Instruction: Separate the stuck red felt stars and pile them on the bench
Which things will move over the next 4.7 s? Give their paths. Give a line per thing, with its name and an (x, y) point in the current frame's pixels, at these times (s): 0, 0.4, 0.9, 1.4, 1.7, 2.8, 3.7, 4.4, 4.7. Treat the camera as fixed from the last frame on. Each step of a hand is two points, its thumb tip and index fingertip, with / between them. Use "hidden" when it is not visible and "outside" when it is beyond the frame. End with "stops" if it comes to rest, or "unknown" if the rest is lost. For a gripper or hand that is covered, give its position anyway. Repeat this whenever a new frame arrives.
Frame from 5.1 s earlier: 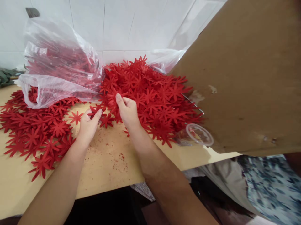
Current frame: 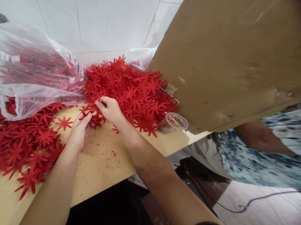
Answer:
stack of red felt stars: (88, 111) (85, 113) (82, 115) (86, 114) (86, 114) (71, 111) (84, 115) stops
left hand: (92, 114)/(92, 112) (92, 114)/(92, 116) (84, 111)/(89, 118) (88, 117)/(91, 118) (87, 116)/(90, 120) (73, 111)/(70, 113) (87, 115)/(88, 117) (82, 114)/(86, 120) (83, 114)/(87, 120)
right hand: (96, 102)/(99, 108) (93, 104)/(93, 101) (81, 120)/(83, 116) (97, 103)/(99, 105) (95, 101)/(98, 105) (95, 103)/(98, 106) (89, 109)/(90, 107) (95, 108)/(96, 113) (93, 107)/(95, 100)

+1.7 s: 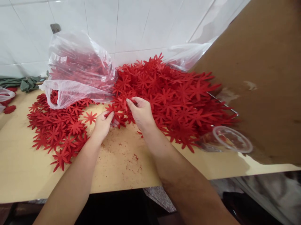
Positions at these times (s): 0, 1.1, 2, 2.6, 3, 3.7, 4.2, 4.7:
stack of red felt stars: (113, 111) (100, 106) (111, 111) (113, 109) (112, 110) (117, 108) stops
left hand: (113, 113)/(117, 116) (102, 105)/(98, 107) (114, 112)/(114, 113) (109, 110)/(111, 117) (110, 110)/(113, 116) (113, 108)/(116, 110) (120, 112)/(118, 114) (114, 113)/(115, 114)
right hand: (125, 99)/(127, 103) (124, 101)/(126, 104) (118, 106)/(118, 104) (123, 105)/(123, 111) (121, 104)/(124, 98) (117, 104)/(122, 115) (120, 103)/(122, 113) (116, 107)/(116, 108)

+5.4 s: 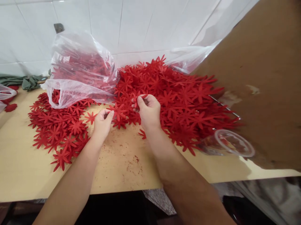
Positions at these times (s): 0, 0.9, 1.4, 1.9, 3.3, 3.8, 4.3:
left hand: (114, 112)/(113, 116) (114, 112)/(113, 115) (109, 115)/(106, 115) unknown
right hand: (135, 96)/(137, 100) (129, 98)/(131, 105) (124, 104)/(129, 102) (119, 104)/(122, 112) (127, 101)/(127, 103) (109, 115)/(110, 113) (113, 109)/(115, 114)

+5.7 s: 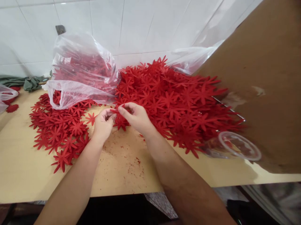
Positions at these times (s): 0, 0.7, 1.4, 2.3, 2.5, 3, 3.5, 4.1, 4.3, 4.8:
stack of red felt stars: (115, 112) (115, 110) (111, 111) (115, 111) (114, 111) (113, 112) (112, 113) (109, 112) (105, 113) (107, 111)
left hand: (116, 115)/(116, 112) (115, 109)/(115, 114) (113, 111)/(112, 111) (118, 113)/(118, 112) (116, 112)/(115, 109) (116, 111)/(115, 112) (115, 114)/(114, 112) (110, 113)/(112, 112) (105, 112)/(108, 111) (100, 106)/(106, 107)
right hand: (122, 106)/(122, 109) (115, 109)/(119, 120) (140, 99)/(141, 98) (117, 110)/(120, 109) (119, 107)/(125, 113) (119, 106)/(126, 117) (112, 113)/(112, 111) (139, 93)/(154, 71) (117, 121)/(119, 114) (111, 111)/(107, 111)

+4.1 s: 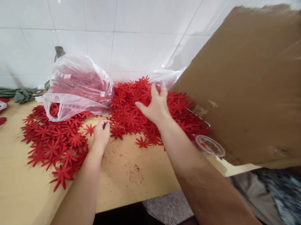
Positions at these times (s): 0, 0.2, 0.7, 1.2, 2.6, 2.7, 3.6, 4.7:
stack of red felt stars: (108, 123) (104, 123) (106, 122) (111, 121) (113, 121) (114, 121) hidden (115, 122)
left hand: (109, 123)/(111, 123) (105, 122)/(107, 122) (100, 117)/(105, 118) (108, 119)/(113, 117) (107, 121)/(114, 114) (108, 118)/(121, 115) (111, 122)/(118, 116) (118, 126)/(115, 121)
right hand: (133, 106)/(144, 89) (116, 131)/(116, 124) (110, 122)/(107, 122) (109, 122)/(108, 116) (111, 121)/(102, 113) (114, 117)/(106, 110) (110, 124)/(103, 112) (116, 121)/(117, 119)

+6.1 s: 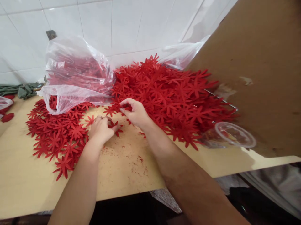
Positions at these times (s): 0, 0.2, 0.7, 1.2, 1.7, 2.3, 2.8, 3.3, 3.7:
stack of red felt stars: (113, 109) (112, 110) (106, 117) (111, 115) (112, 115) (114, 117) (109, 118) (113, 117) (117, 115)
left hand: (117, 127)/(112, 121) (115, 124)/(110, 124) (108, 112)/(105, 109) (112, 116)/(110, 113) (112, 115)/(111, 112) (115, 117)/(115, 115) (106, 114)/(109, 114) (109, 114)/(112, 113) (117, 117)/(116, 113)
right hand: (120, 109)/(120, 107) (121, 111)/(118, 109) (118, 119)/(108, 119) (141, 89)/(142, 80) (205, 118)/(211, 120) (198, 125)/(197, 122) (99, 147)/(102, 129) (110, 119)/(110, 112) (117, 117)/(118, 114)

